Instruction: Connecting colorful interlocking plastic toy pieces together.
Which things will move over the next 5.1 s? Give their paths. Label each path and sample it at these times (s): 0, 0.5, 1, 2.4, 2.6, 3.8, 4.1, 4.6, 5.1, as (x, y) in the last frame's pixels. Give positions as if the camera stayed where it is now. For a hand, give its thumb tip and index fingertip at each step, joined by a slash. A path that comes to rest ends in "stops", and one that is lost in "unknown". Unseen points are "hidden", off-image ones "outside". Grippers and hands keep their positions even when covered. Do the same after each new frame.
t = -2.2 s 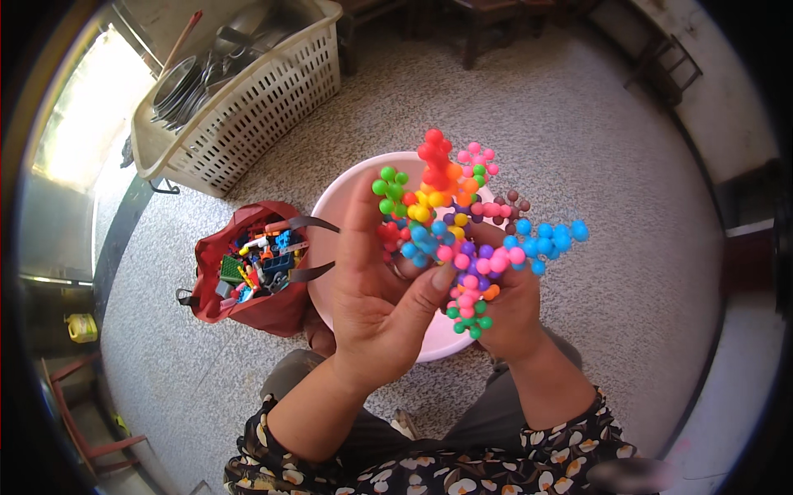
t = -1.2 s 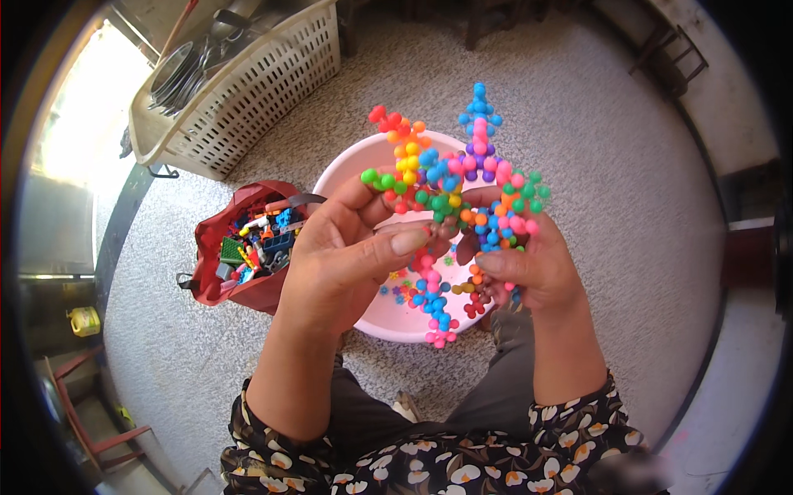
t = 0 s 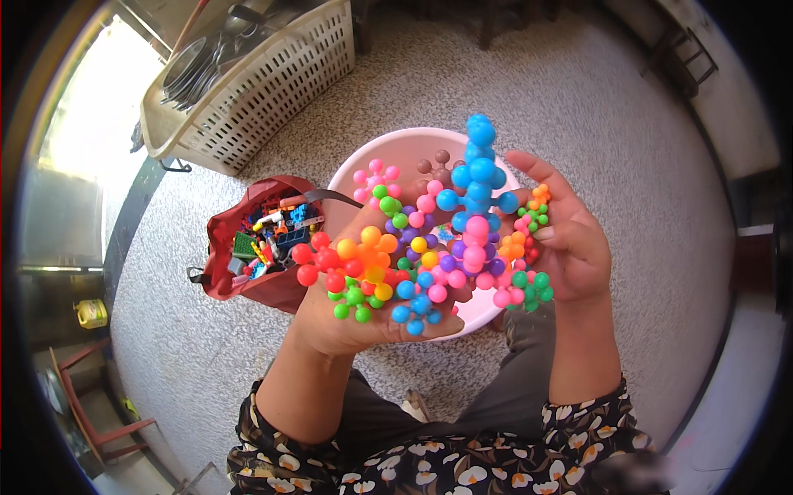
large multicolored interlocking toy structure: (424, 245) (424, 236) (433, 223) (448, 250) (451, 252) (464, 247) (458, 250) (465, 237) (486, 245)
short orange-green-pink-red-blue toy chain: (530, 229) (590, 248) (581, 298) (535, 284) (531, 281) (523, 280) (515, 278) (522, 270) (525, 274)
left hand: (455, 332)/(421, 186) (378, 387)/(424, 187) (418, 339)/(438, 196) (490, 333)/(419, 185) (481, 350)/(415, 178) (486, 339)/(438, 196) (480, 333)/(433, 190) (453, 308)/(433, 200) (443, 264)/(464, 207)
right hand: (543, 229)/(512, 159) (612, 242)/(578, 179) (600, 326)/(582, 232) (515, 316)/(542, 243) (514, 307)/(538, 242) (505, 308)/(537, 244) (502, 301)/(522, 246) (514, 286)/(527, 246) (512, 284)/(533, 251)

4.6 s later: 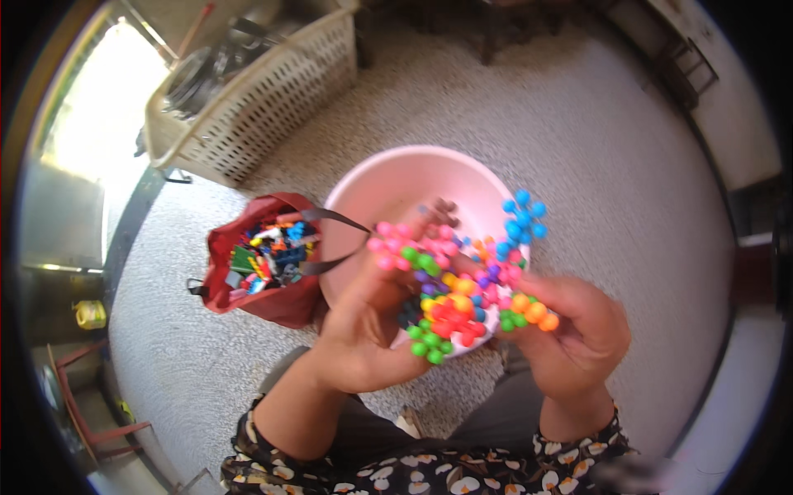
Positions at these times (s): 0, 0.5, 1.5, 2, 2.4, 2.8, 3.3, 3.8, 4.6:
large multicolored interlocking toy structure: (461, 275) (482, 283) (478, 274) (472, 279) (438, 262) (420, 252) (456, 250) (473, 251) (435, 232)
short orange-green-pink-red-blue toy chain: (515, 309) (519, 310) (522, 297) (512, 299) (489, 267) (435, 252) (502, 249) (518, 266) (410, 235)
left hand: (447, 343)/(432, 234) (438, 303)/(462, 244) (451, 295)/(466, 252) (448, 301)/(462, 257) (398, 257)/(414, 205) (299, 216)/(431, 200) (307, 232)/(450, 200) (457, 358)/(450, 208) (403, 286)/(412, 222)
right hand: (506, 324)/(521, 287) (506, 319)/(529, 288) (513, 306)/(525, 270) (506, 310)/(515, 277) (505, 299)/(527, 240) (520, 259)/(506, 231) (485, 310)/(473, 250) (499, 289)/(488, 240) (445, 324)/(460, 267)

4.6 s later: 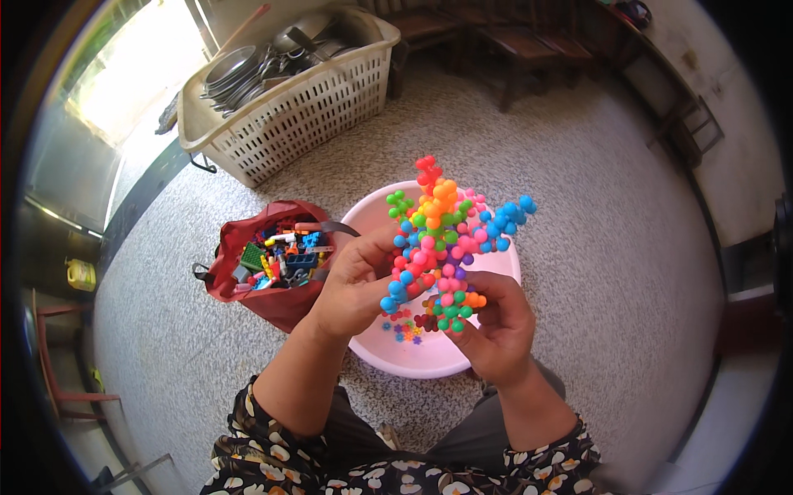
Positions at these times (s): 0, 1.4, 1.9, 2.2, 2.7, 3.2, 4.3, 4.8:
large multicolored interlocking toy structure: (449, 245) (464, 234) (436, 225) (379, 202) (241, 204) (224, 239) (232, 240) (250, 237)
short orange-green-pink-red-blue toy chain: (429, 245) (416, 207) (397, 192) (341, 162) hidden hidden hidden hidden
left hand: (420, 282)/(433, 234) (386, 300)/(429, 217) (429, 287)/(439, 212) (340, 243)/(389, 189) (202, 234)/(230, 176) (191, 257)/(223, 218) (206, 247)/(234, 220) (222, 243)/(257, 217)
right hand: (446, 323)/(463, 277) (445, 297)/(490, 254) (434, 305)/(468, 256) (497, 278)/(510, 255) (466, 302)/(465, 296) (450, 287)/(445, 279) (429, 308)/(427, 299) (433, 310)/(437, 306)

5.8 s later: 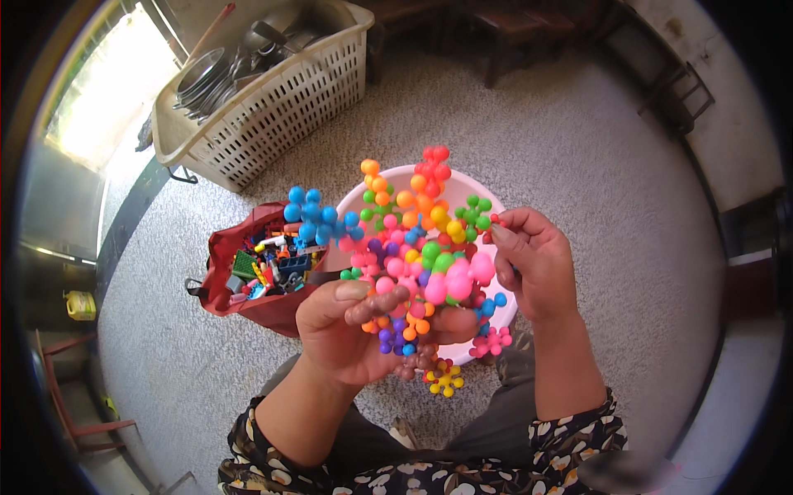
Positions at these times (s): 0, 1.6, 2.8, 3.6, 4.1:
large multicolored interlocking toy structure: (409, 257) (446, 258) (442, 251) (436, 251) (464, 248)
short orange-green-pink-red-blue toy chain: (375, 208) (419, 208) (414, 199) (391, 228) (430, 214)
red flower-shaped toy piece: (494, 224) (511, 289) (475, 299) hidden hidden
left hand: (347, 285)/(374, 304) (433, 344)/(445, 230) (449, 322)/(444, 234) (417, 303)/(438, 239) (430, 305)/(462, 241)
right hand: (497, 228)/(495, 220) (509, 299)/(526, 272) (486, 306)/(498, 295) outside outside

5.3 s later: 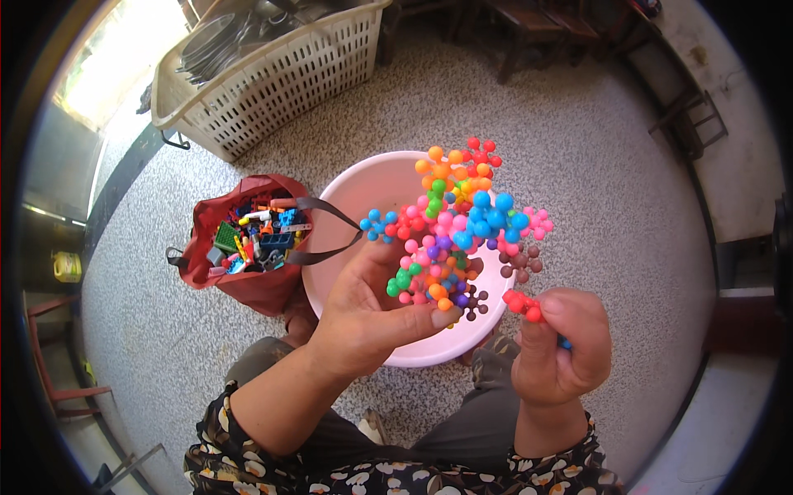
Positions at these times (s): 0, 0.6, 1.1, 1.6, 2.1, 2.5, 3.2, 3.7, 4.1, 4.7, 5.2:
large multicolored interlocking toy structure: (456, 229) (452, 234) (453, 235) (439, 234) (437, 236) (448, 240) (456, 251) (457, 255) (475, 260) (448, 260) (449, 257)
short orange-green-pink-red-blue toy chain: (424, 213) (425, 227) (429, 229) (411, 210) (397, 216) (424, 235) (434, 252) (438, 253) (454, 264) (425, 262) (429, 256)
red flower-shaped toy piece: (524, 306) (533, 308) (521, 307) (583, 264) (541, 306) (510, 318) (490, 307) (490, 304) (507, 298) (495, 295) (484, 275)
blue flower-shaped toy piece: (565, 343) (565, 345) (556, 349) (563, 345) (570, 342) hidden hidden hidden hidden (538, 341) (534, 334)
left hand: (449, 321)/(438, 226) (446, 317)/(417, 210) (449, 317)/(417, 212) (440, 323)/(423, 220) (422, 326)/(419, 216) (454, 331)/(420, 220) (459, 330)/(418, 211) (461, 338)/(421, 218) (461, 372)/(437, 228) (448, 292)/(424, 242) (450, 285)/(408, 206)
right hand: (510, 317)/(540, 306) (512, 322)/(550, 310) (495, 328)/(535, 316) (573, 288)/(591, 271) (518, 325)/(556, 309) (489, 337)/(526, 326) (472, 331)/(494, 321) (473, 327)/(496, 321) (485, 319)/(509, 312) (482, 314)/(502, 304) (473, 297)/(492, 287)

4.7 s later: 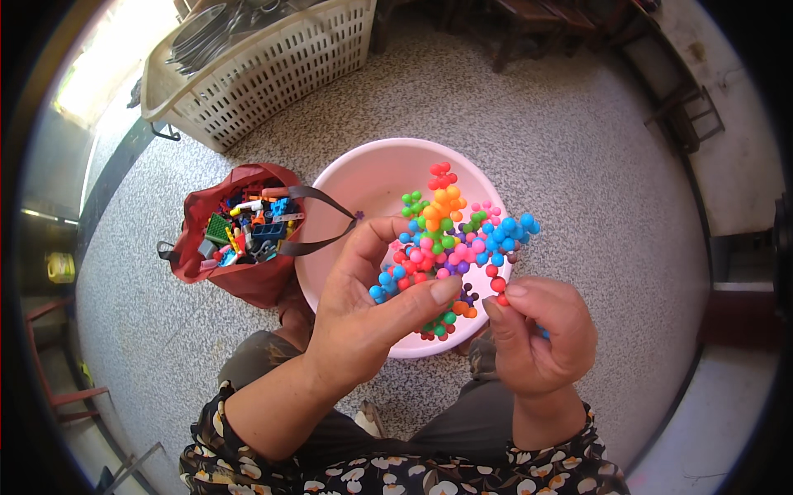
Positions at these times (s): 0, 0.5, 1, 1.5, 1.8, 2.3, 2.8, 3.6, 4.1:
large multicolored interlocking toy structure: (449, 247) (449, 245) (448, 248) (447, 249) (449, 254) (435, 278) (436, 287) (437, 286) (425, 250)
short orange-green-pink-red-blue toy chain: (424, 250) (428, 244) (428, 245) (425, 243) (428, 245) (409, 278) (407, 288) (415, 279) (389, 248)
red flower-shaped toy piece: (498, 285) (487, 264) (483, 267) (479, 279) (469, 292) (445, 328) (438, 333) (437, 333) (446, 283)
blue flower-shaped toy piece: (544, 333) (539, 325) (535, 318) (530, 310) (528, 315) (512, 326) (496, 332) (494, 324) (500, 307)
left hand: (450, 282)/(423, 229) (452, 275)/(405, 192) (449, 274)/(413, 201) (445, 264)/(417, 187) (438, 268)/(433, 219) (422, 300)/(429, 256) (435, 314)/(438, 282) (446, 303)/(449, 283) (412, 253)/(419, 226)
right hand: (484, 305)/(506, 294) (475, 287)/(496, 276) (472, 293)/(496, 277) (466, 300)/(525, 236) (464, 313)/(516, 226) (453, 341)/(467, 282) (448, 348)/(446, 304) (453, 333)/(449, 289) (452, 305)/(451, 259)

